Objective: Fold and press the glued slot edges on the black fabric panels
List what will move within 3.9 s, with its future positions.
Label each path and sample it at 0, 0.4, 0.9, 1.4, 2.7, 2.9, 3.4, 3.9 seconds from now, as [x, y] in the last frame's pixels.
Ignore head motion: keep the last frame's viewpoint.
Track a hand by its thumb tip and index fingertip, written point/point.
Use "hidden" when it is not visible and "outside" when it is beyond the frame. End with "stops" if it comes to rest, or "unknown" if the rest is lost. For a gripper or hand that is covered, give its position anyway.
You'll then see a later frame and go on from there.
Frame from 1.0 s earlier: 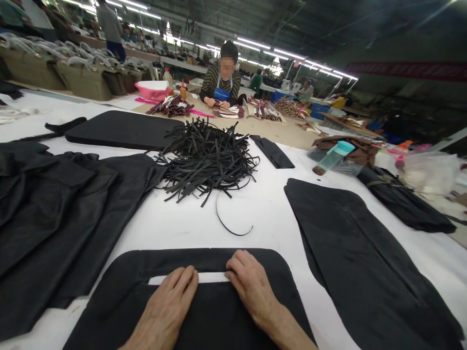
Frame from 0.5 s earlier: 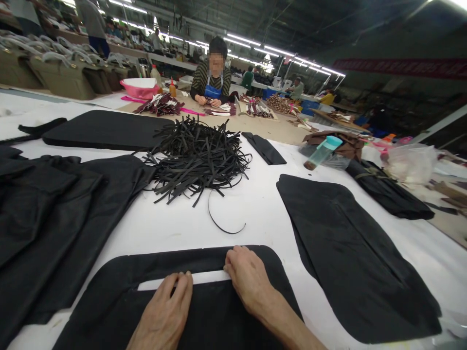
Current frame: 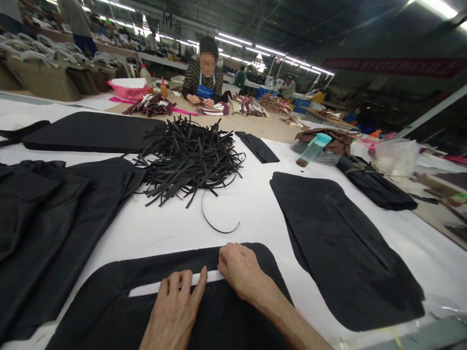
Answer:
black fabric panel with open slot: [204, 306] [210, 303] [214, 304] [197, 294] [195, 297] [195, 298] [196, 298] [202, 301]
left hand: [187, 298]/[205, 270] [193, 295]/[207, 273] [201, 290]/[216, 266] [216, 285]/[229, 267] [220, 280]/[238, 267] [215, 280]/[239, 265] [222, 275]/[247, 264] [217, 274]/[242, 262]
right hand: [226, 259]/[224, 266] [235, 265]/[233, 267] [240, 264]/[240, 265] [242, 265]/[241, 265] [256, 267]/[253, 269] [257, 264]/[254, 267] [260, 260]/[257, 262] [264, 255]/[262, 260]

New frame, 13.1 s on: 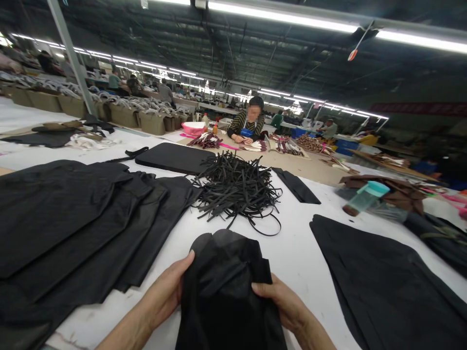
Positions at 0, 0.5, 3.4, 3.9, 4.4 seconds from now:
black fabric panel with glued slit: [228, 292] [231, 289] outside outside outside
left hand: [196, 254]/[208, 258] [206, 268]/[192, 285] unknown
right hand: [254, 290]/[245, 279] [253, 281]/[248, 273] outside outside outside/[280, 343]

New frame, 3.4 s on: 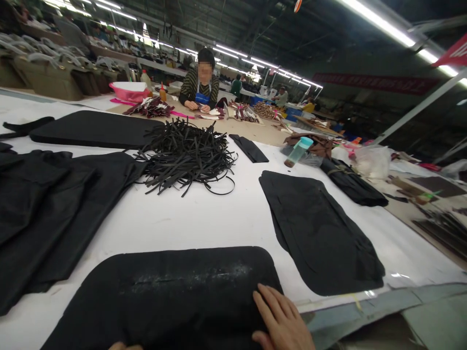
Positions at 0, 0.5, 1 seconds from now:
black fabric panel with glued slit: [175, 301] [185, 307] [188, 304]
right hand: [260, 330]/[256, 300] [228, 306]/[226, 299] [236, 279]/[227, 268]

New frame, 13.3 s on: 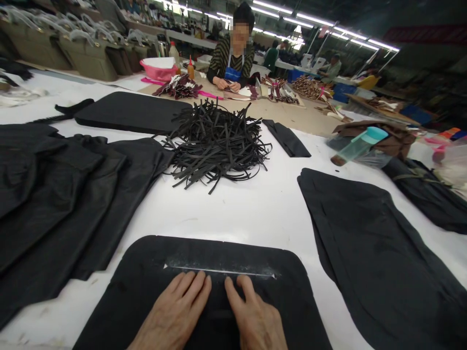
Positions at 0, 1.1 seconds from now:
left hand: [185, 303]/[212, 281] [131, 305]/[164, 280]

